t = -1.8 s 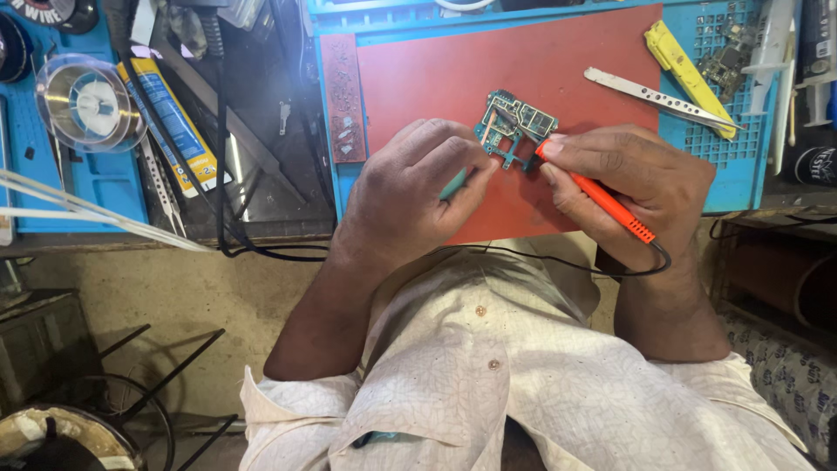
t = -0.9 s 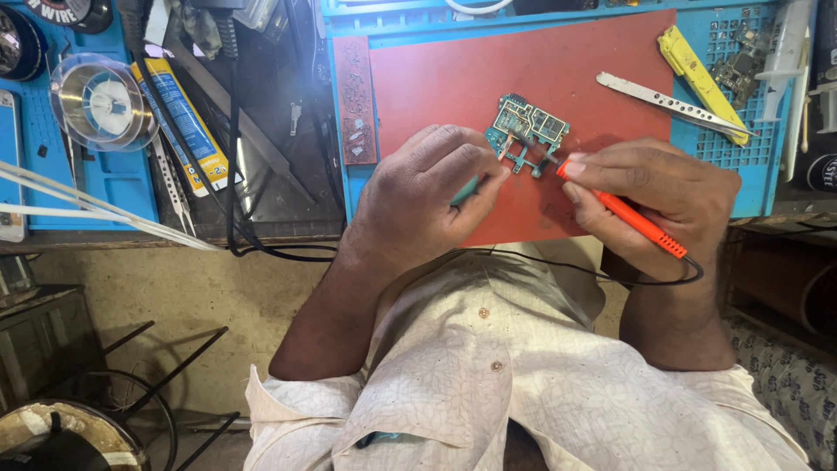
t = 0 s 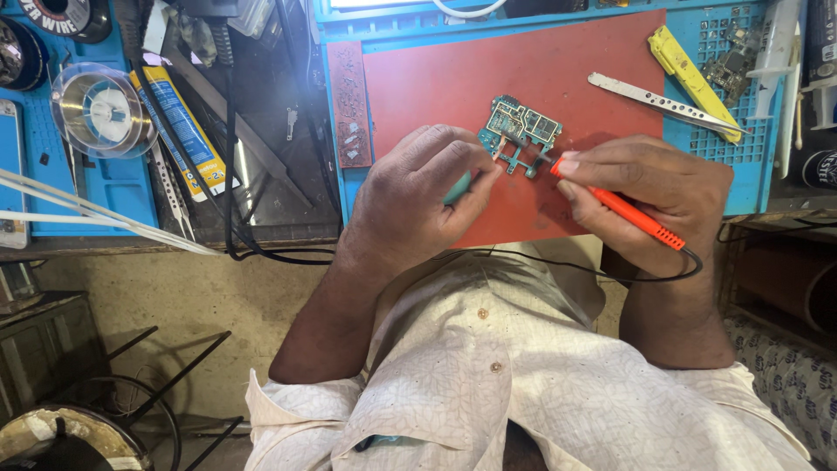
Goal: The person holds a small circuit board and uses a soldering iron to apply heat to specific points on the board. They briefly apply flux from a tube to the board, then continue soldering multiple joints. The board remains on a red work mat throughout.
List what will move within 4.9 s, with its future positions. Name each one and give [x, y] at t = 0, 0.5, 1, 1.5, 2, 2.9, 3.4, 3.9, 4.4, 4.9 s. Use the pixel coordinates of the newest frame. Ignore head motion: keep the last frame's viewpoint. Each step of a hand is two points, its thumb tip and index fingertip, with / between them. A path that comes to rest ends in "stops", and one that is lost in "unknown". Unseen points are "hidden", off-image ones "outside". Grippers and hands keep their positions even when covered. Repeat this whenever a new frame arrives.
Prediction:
orange soldering iron: [591, 190] [640, 171] [584, 118] [575, 117] [607, 211] [597, 203] [597, 203] [592, 205] [602, 201] [615, 203]
left hand: [497, 175]/[481, 168] [479, 167]/[475, 159] [476, 164]/[471, 156] [479, 182]/[478, 173] [484, 186]/[482, 183] [483, 187]/[481, 184] [484, 183]/[482, 180] [486, 190]/[483, 184] stops
right hand: [564, 183]/[566, 159] [612, 154]/[612, 134] [540, 163]/[561, 113] [526, 193]/[558, 124] [574, 198]/[578, 178] [564, 193]/[572, 172] [566, 194]/[573, 172] [562, 201]/[569, 177] [575, 194]/[582, 175] [591, 184]/[600, 165]

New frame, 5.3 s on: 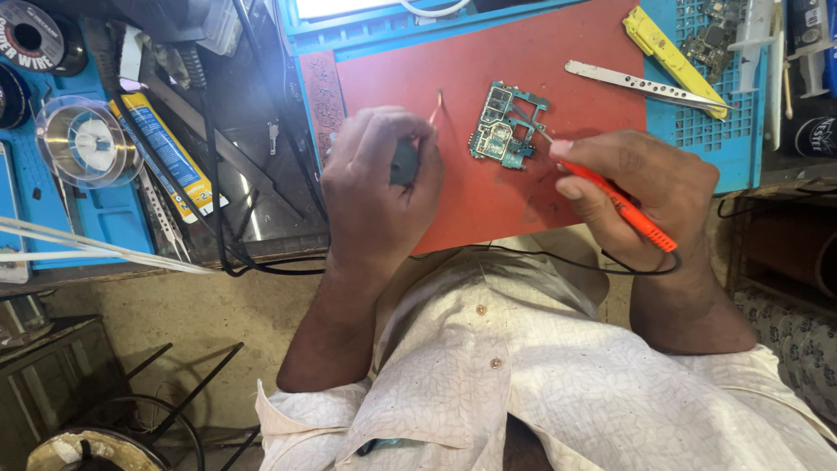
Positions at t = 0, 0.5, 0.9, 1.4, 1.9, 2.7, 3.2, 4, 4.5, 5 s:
orange soldering iron: [591, 178] [644, 166] [590, 178] [568, 186] [588, 184] [614, 180] [688, 139] [810, 32] [775, 7] hidden
teal circuit board with prongs: [507, 124] [509, 128] [480, 112] [484, 112] [486, 112] [489, 109] [486, 146] [439, 123] [405, 60] [247, 161]
green circuit board with black chip: [713, 41] [713, 41] [713, 41] [713, 41] [713, 41] [713, 41] [713, 41] [713, 41] [726, 20] hidden
teal spool of desoldering wick: [404, 162] hidden hidden hidden hidden hidden hidden [386, 159] stops
left hand: [435, 134]/[424, 132] [485, 159]/[519, 21] [499, 169]/[453, 61] [467, 156]/[460, 111] [474, 158]/[462, 130] [467, 139]/[461, 118] [483, 184]/[469, 111] [446, 131]/[429, 87] [387, 78]/[382, 41] [243, 191]/[220, 191]
right hand: [563, 180]/[570, 152] [631, 143]/[623, 124] [558, 173]/[570, 148] [530, 171]/[538, 158] [555, 172]/[565, 157] [590, 163]/[578, 148] [643, 117]/[658, 102] [769, 32]/[819, 17] [701, 65]/[773, 11] [652, 75]/[708, 25]

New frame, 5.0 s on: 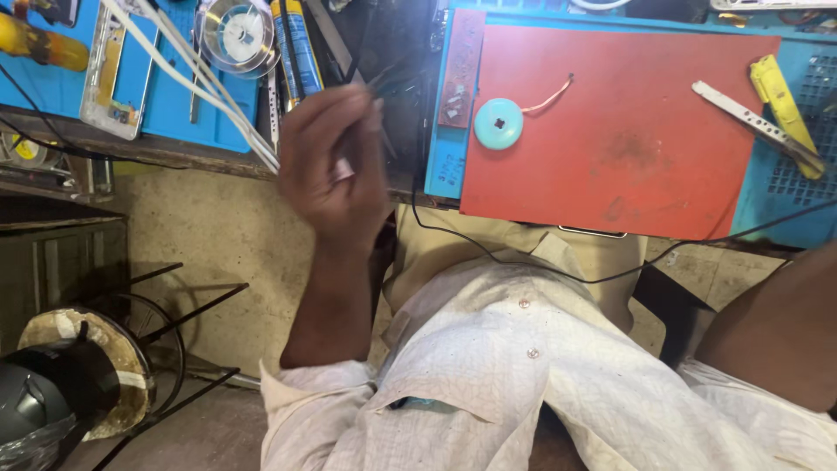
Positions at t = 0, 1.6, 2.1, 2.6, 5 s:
orange soldering iron: hidden outside outside [785, 182] hidden
teal circuit board with prongs: [390, 81] hidden [189, 53] stops
green circuit board with black chip: hidden [590, 134] [582, 125] [577, 124] [573, 128]
left hand: [371, 108]/[359, 99] [568, 170]/[584, 100] [556, 160]/[574, 86] [559, 165]/[572, 86] [548, 163]/[550, 101]
right hand: [754, 126]/[824, 93] outside unknown

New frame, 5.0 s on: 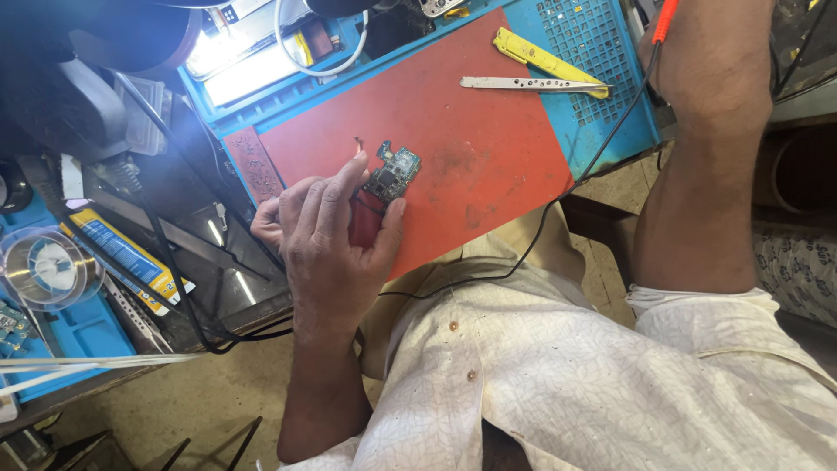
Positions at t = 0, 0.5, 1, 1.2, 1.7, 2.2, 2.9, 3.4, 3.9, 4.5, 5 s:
orange soldering iron: hidden hidden [736, 14] [670, 47] [613, 100] [616, 108] [575, 115] stops
dark blue flux paste tube: hidden hidden hidden [547, 82] [525, 129] [514, 145] [495, 147] stops

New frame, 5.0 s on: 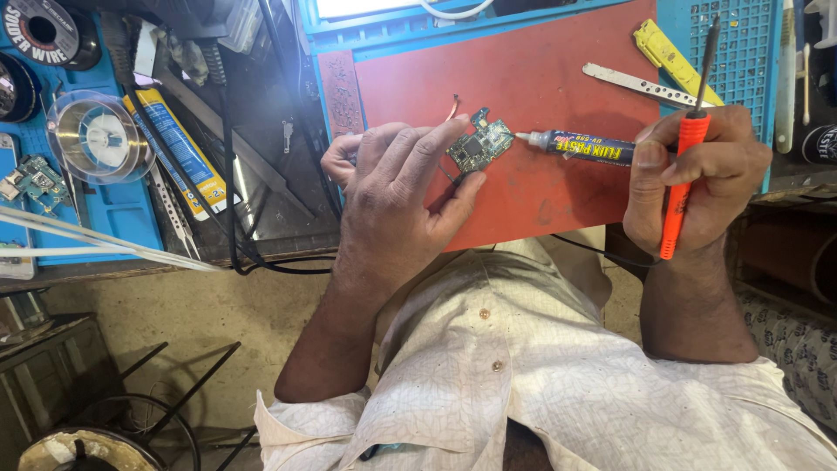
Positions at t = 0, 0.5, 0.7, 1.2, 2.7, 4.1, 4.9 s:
orange soldering iron: [689, 141] [688, 138] [688, 138] [688, 140] [801, 132] [566, 215] [570, 214]
right hand: [644, 146]/[673, 165] [641, 144]/[672, 161] [641, 142]/[669, 162] [641, 143]/[668, 166] [733, 115]/[740, 101] [540, 197]/[552, 183] [538, 196]/[549, 182]

